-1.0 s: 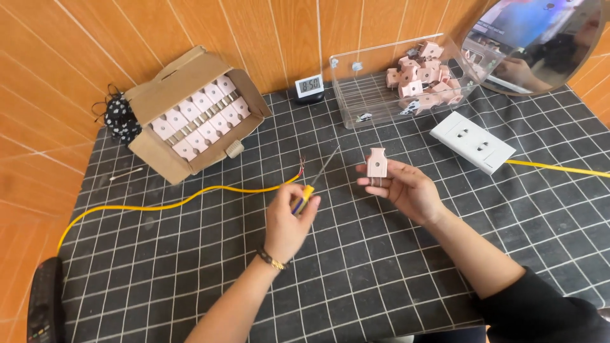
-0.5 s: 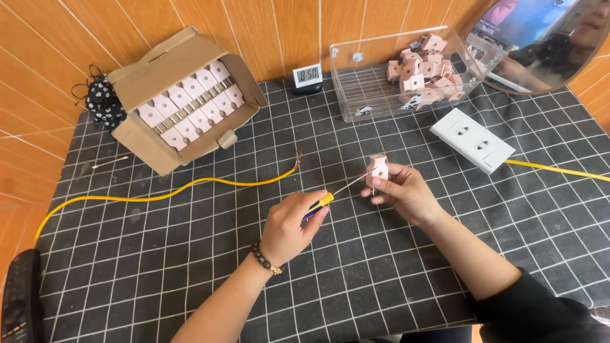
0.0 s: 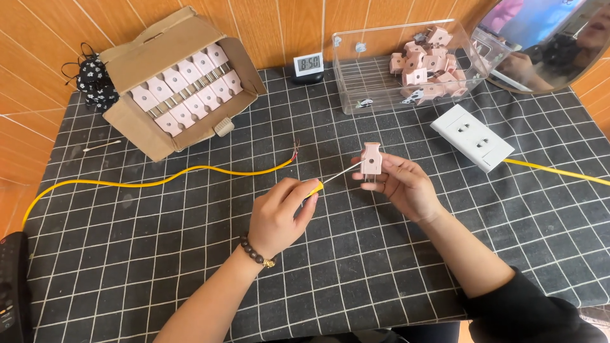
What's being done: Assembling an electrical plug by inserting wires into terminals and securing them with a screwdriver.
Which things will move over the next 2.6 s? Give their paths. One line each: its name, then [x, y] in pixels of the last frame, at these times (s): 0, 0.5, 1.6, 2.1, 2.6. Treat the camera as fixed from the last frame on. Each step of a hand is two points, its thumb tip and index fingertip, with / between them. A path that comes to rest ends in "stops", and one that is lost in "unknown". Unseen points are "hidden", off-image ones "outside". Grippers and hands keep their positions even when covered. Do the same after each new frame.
left hand: [313, 194]/[319, 185] [307, 193]/[322, 184] [312, 183]/[318, 165] [303, 174]/[312, 172] [306, 179]/[312, 176]
right hand: [385, 162]/[362, 151] [382, 163]/[363, 156] [370, 166]/[364, 151] [365, 170]/[359, 154] [364, 170]/[357, 154]

